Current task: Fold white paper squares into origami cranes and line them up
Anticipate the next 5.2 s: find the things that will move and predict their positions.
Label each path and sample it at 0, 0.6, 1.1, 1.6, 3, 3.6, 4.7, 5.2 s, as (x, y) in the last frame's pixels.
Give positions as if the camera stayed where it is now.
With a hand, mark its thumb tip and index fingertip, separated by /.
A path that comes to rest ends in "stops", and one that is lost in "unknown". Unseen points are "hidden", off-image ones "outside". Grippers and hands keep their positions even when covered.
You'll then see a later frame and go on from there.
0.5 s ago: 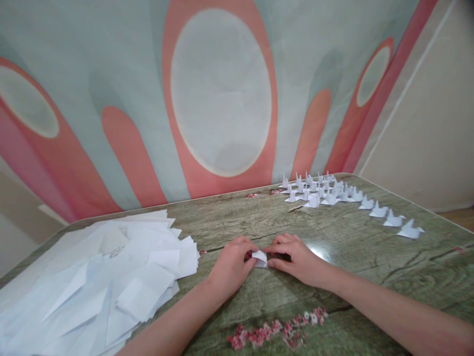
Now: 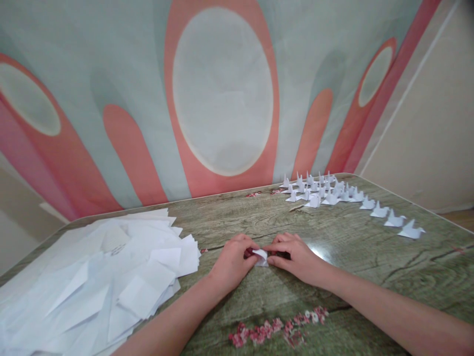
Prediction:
right hand: (268, 261)/(262, 254) (267, 258)/(261, 253) (268, 261)/(260, 252) (266, 259)/(261, 253) (264, 251)/(263, 253) (266, 253)/(262, 252) (266, 251)/(265, 253) (265, 259)/(263, 253)

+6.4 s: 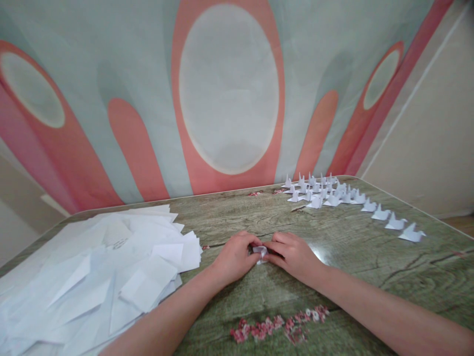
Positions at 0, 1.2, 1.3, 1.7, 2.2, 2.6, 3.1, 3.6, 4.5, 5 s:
left hand: (263, 256)/(264, 251) (265, 258)/(263, 253) (264, 258)/(263, 253) (260, 257)/(262, 250) (258, 258)/(254, 254) (261, 254)/(262, 251) (263, 254)/(264, 251) (263, 255)/(263, 253) (270, 264)/(265, 257) (267, 253)/(263, 257)
right hand: (265, 258)/(263, 249) (266, 256)/(262, 247) (267, 256)/(262, 248) (270, 252)/(260, 248) stops

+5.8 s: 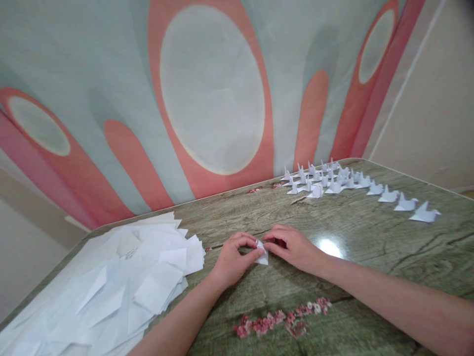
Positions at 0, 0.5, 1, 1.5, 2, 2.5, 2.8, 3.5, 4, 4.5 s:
left hand: (262, 252)/(260, 253) (261, 250)/(262, 252) (257, 245)/(259, 246) (259, 247)/(261, 249) (260, 248)/(262, 248) (259, 249)/(257, 244) (261, 252)/(257, 243) (257, 254)/(263, 250) stops

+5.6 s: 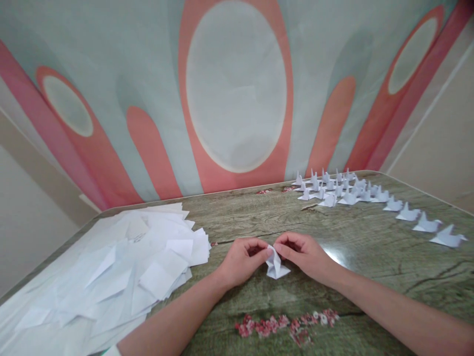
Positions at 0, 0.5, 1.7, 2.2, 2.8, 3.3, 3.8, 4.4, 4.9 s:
left hand: (275, 253)/(274, 256) (274, 255)/(275, 258) (273, 254)/(276, 261) (271, 249)/(275, 255) (273, 252)/(274, 256) (276, 259)/(278, 260) (274, 262)/(279, 261) (269, 267)/(272, 259) (271, 273)/(277, 269)
right hand: (277, 248)/(276, 253) (275, 252)/(274, 254) (275, 256)/(275, 257) (273, 256)/(278, 263) (277, 255)/(277, 263) (281, 256)/(278, 259) (279, 257)/(277, 258) (279, 262)/(280, 266) (281, 266)/(281, 267)

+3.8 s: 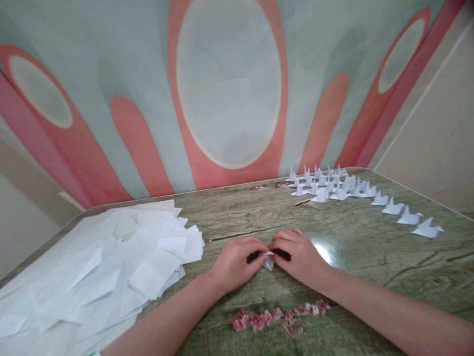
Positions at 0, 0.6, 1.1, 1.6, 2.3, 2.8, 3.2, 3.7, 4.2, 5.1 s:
left hand: (267, 257)/(273, 256) (263, 262)/(266, 255) (265, 268)/(270, 264) (261, 279)/(275, 262) (258, 285)/(274, 268) (258, 292)/(264, 264) (257, 275)/(266, 254) (259, 277)/(266, 252) (258, 278)/(266, 250) (256, 277)/(257, 243)
right hand: (273, 252)/(270, 254) (272, 258)/(273, 261) (274, 261)/(275, 262) (284, 252)/(271, 258) (278, 260)/(272, 257) (278, 266)/(275, 267) (277, 263)/(274, 262) (279, 269)/(270, 262) (280, 275)/(273, 272) (272, 272)/(259, 260)

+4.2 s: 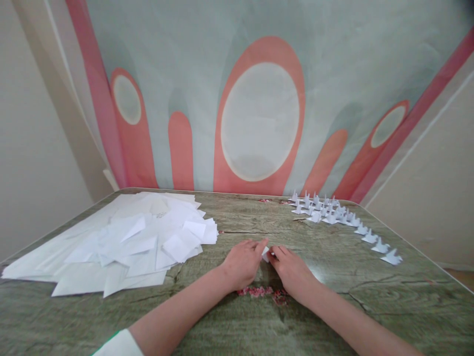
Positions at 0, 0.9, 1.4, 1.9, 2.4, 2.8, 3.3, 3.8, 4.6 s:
left hand: (260, 260)/(269, 242) (259, 260)/(263, 236) (260, 259)/(263, 238) (256, 252)/(259, 240) (254, 249)/(258, 241) (255, 246)/(260, 242) (257, 248)/(258, 243) (259, 250)/(263, 244) (261, 256)/(263, 249)
right hand: (276, 262)/(270, 261) (270, 259)/(262, 249) (268, 253)/(262, 250) (267, 248)/(262, 250) (267, 249)/(260, 250) (265, 248)/(260, 250) (267, 248)/(261, 247) (268, 248)/(260, 247) (266, 253)/(258, 252)

